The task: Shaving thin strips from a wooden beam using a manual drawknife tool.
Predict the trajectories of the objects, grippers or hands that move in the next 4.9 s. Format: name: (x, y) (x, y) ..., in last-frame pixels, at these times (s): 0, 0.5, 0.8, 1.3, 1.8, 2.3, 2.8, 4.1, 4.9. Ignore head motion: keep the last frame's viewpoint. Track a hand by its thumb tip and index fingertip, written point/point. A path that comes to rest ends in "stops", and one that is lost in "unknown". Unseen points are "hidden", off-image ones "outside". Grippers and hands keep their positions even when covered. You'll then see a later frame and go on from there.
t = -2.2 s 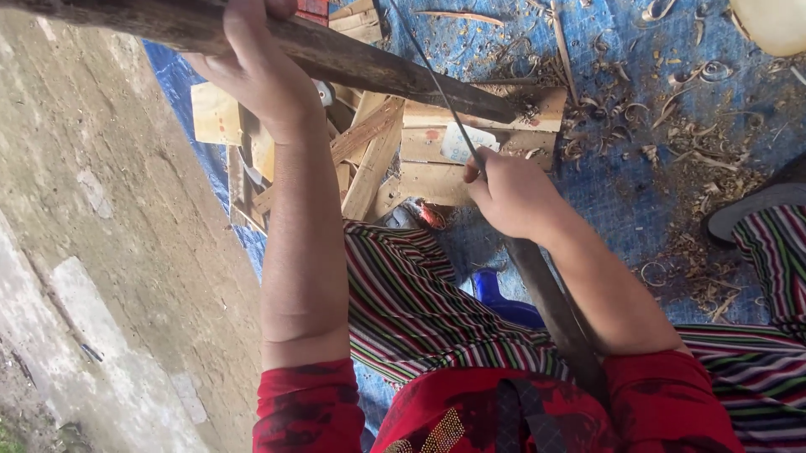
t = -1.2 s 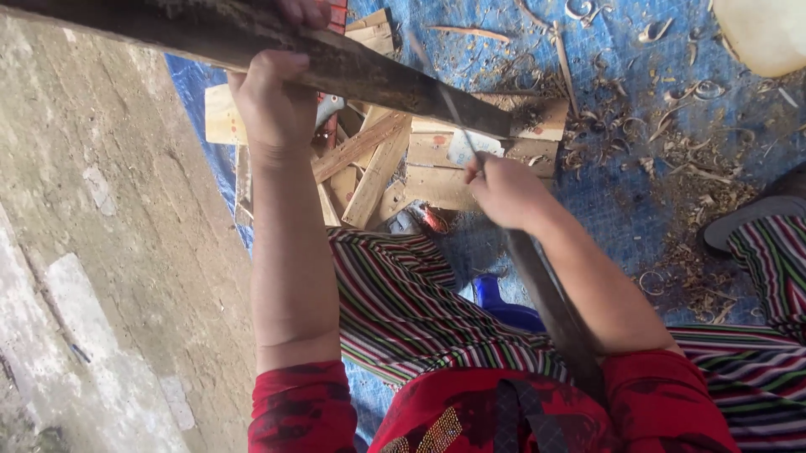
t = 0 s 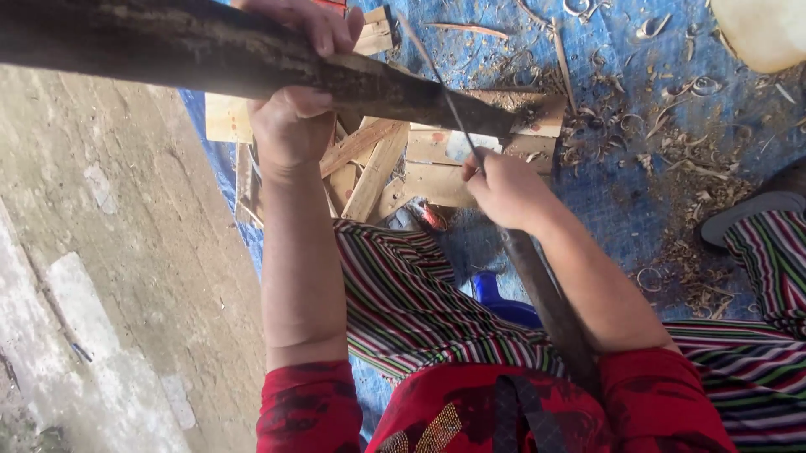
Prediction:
long dark wooden beam: (302, 68) (307, 64) (302, 75) (309, 68) (310, 72) (307, 73) (314, 70) (313, 84) (305, 71)
long-handled knife: (514, 239) (514, 227) (546, 219) (530, 222) (523, 217) (530, 221) (531, 219) (534, 226) (541, 218)
left hand: (327, 98)/(300, 24) (305, 93)/(265, 12) (298, 96)/(240, 8) (291, 83)/(249, 10) (299, 92)/(282, 35) (306, 96)/(267, 24) (302, 92)/(256, 20) (315, 99)/(278, 25) (313, 90)/(292, 38)
right hand: (474, 179)/(472, 180) (475, 170)/(485, 176) (520, 167)/(522, 186) (497, 164)/(504, 181) (491, 161)/(489, 178) (488, 177)/(493, 185) (491, 167)/(505, 180) (507, 154)/(511, 174) (516, 160)/(517, 182)

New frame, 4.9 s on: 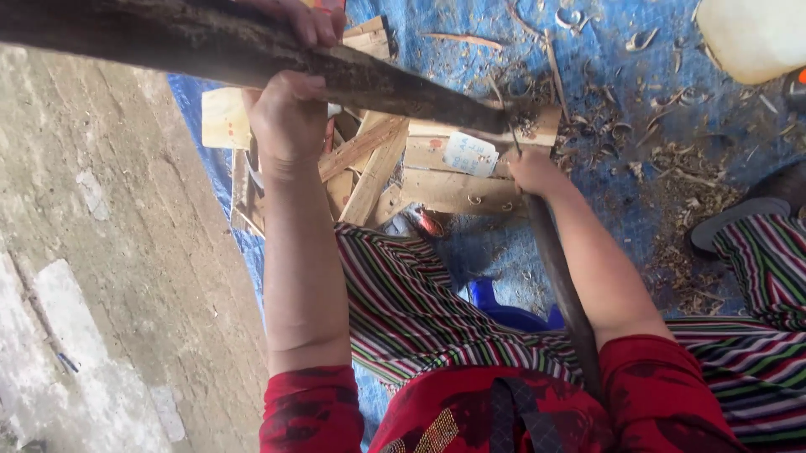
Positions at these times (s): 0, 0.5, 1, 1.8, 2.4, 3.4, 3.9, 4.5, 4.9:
long dark wooden beam: (309, 65) (304, 64) (304, 69) (312, 70) (313, 69) (338, 65) (327, 61) (311, 63) (316, 64)
long-handled knife: (539, 215) (508, 246) (511, 231) (523, 226) (534, 223) (533, 220) (522, 222) (524, 221) (509, 227)
left hand: (316, 84)/(296, 32) (291, 45)/(270, 26) (282, 54)/(238, 22) (289, 50)/(273, 30) (276, 48)/(256, 28) (325, 57)/(309, 23) (304, 36)/(285, 21) (243, 27)/(243, 24) (237, 27)/(227, 20)
right hand: (514, 158)/(515, 180) (468, 180)/(463, 185) (473, 180)/(476, 191) (488, 166)/(497, 172) (503, 163)/(508, 182) (501, 170)/(507, 181) (486, 176)/(484, 184) (493, 160)/(502, 171) (476, 173)/(474, 179)

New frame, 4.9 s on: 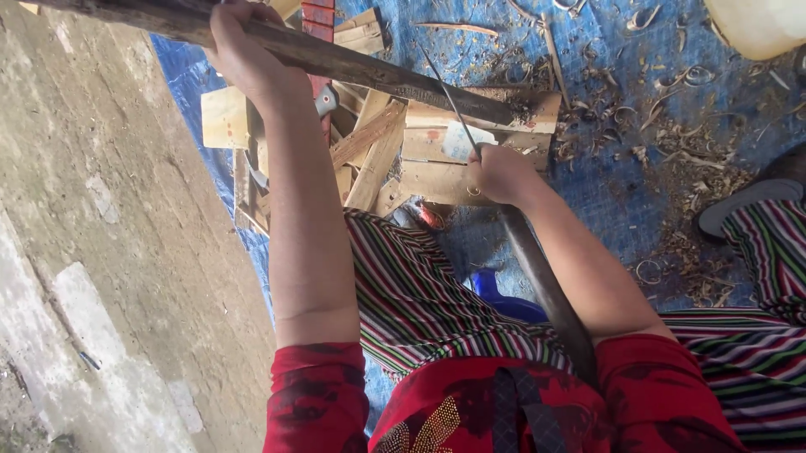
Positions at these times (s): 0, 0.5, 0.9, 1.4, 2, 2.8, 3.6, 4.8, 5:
long dark wooden beam: (315, 55) (314, 61) (321, 55) (326, 57) (320, 62) (308, 69) (306, 69) (319, 72) (317, 67)
long-handled knife: (511, 219) (530, 217) (532, 217) (533, 218) (538, 219) (530, 217) (513, 229) (520, 219) (518, 219)
left hand: (235, 17)/(225, 10) (251, 21)/outside (237, 10)/(237, 16) (228, 11)/(237, 16) (227, 16)/(227, 11) (230, 28)/(222, 16) (250, 20)/(229, 23) (250, 7)/(232, 21) outside/(227, 18)
right hand: (477, 165)/(476, 171) (501, 155)/(509, 172) (502, 157)/(507, 171) (507, 155)/(509, 172) (513, 163)/(519, 170) (498, 154)/(505, 165) (475, 170)/(476, 176) (496, 166)/(499, 172) (490, 169)/(493, 172)

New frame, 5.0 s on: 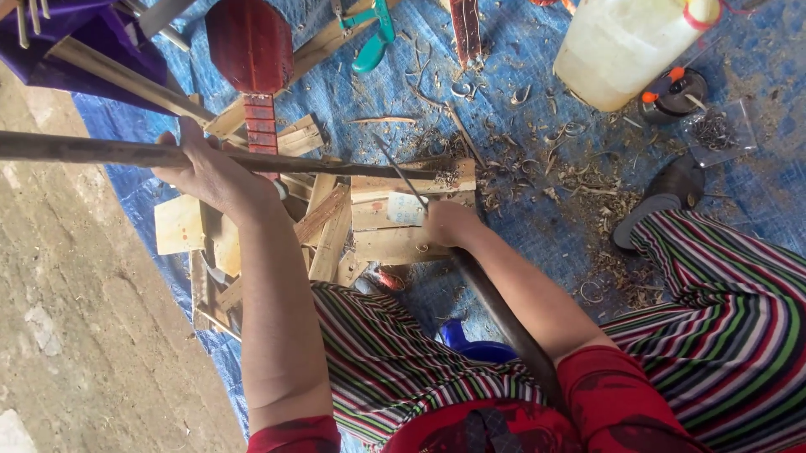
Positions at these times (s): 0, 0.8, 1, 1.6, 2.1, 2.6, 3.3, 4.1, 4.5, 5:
long dark wooden beam: (254, 162) (235, 133) (241, 131) (254, 136) (263, 137) (244, 129) (207, 146) (212, 154) (219, 162) (220, 155)
long-handled knife: (463, 262) (464, 260) (465, 259) (460, 256) (462, 251) (490, 248) (472, 255) (456, 282) (475, 257) (475, 248)
left hand: (186, 119)/(167, 135) (266, 120)/(187, 120) (270, 120)/(185, 117) (284, 107)/(178, 120) (288, 112)/(191, 128) (265, 101)/(205, 119) (238, 127)/(208, 121) (228, 136)/(241, 127) (249, 152)/(239, 137) (259, 158)/(231, 129)
right hand: (429, 222)/(434, 224) (427, 220)/(433, 230) (429, 217)/(434, 227) (428, 214)/(435, 225) (430, 213)/(438, 221) (450, 207)/(462, 215) (433, 212)/(438, 219) (405, 227)/(409, 234) (432, 207)/(439, 224) (434, 204)/(443, 222)

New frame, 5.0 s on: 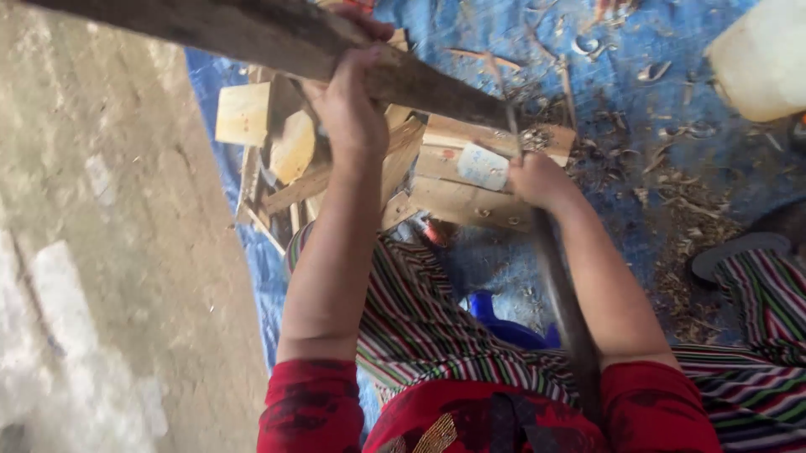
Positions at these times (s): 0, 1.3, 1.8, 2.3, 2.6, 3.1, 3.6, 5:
long dark wooden beam: (334, 50) (359, 66) (355, 64) (365, 58) (335, 53) (353, 54) (327, 48) (378, 71)
long-handled knife: (544, 229) (516, 235) (514, 231) (518, 235) (529, 234) (532, 241) (520, 237) (527, 243)
left hand: (372, 66)/(355, 21) (375, 46)/(349, 22) (375, 54)/(351, 28) (392, 32)/(357, 11) (364, 38)/(325, 35) (341, 53)/(333, 22) (368, 56)/(342, 9) (353, 54)/(364, 50)
right hand: (514, 170)/(516, 193) (485, 176)/(492, 201) (490, 176)/(493, 192) (489, 178)/(493, 188) (507, 171)/(515, 184) (505, 173)/(513, 187) (487, 178)/(483, 186) (494, 177)/(488, 185)

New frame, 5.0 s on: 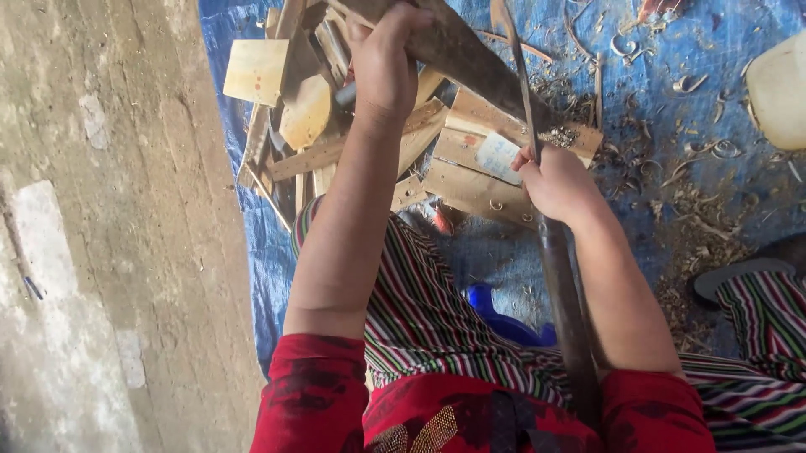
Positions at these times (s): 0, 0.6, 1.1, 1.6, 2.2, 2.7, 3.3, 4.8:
long dark wooden beam: (431, 33) (450, 32) (438, 33) (439, 25) (434, 20) (443, 16) outside (377, 9)
long-handled knife: (552, 234) (553, 237) (560, 228) (559, 222) (561, 225) (544, 225) (550, 223) (530, 244)
left hand: (409, 9)/(418, 8) (432, 14)/(430, 1) (407, 12)/outside (418, 12)/outside (412, 15)/outside (420, 17)/outside (450, 17)/outside outside
right hand: (527, 163)/(519, 171) (530, 166)/(515, 169) (543, 160)/(527, 167) (543, 160)/(528, 168) (547, 161)/(531, 166) (523, 154)/(528, 165) (537, 162)/(536, 189) (505, 169)/(511, 182)

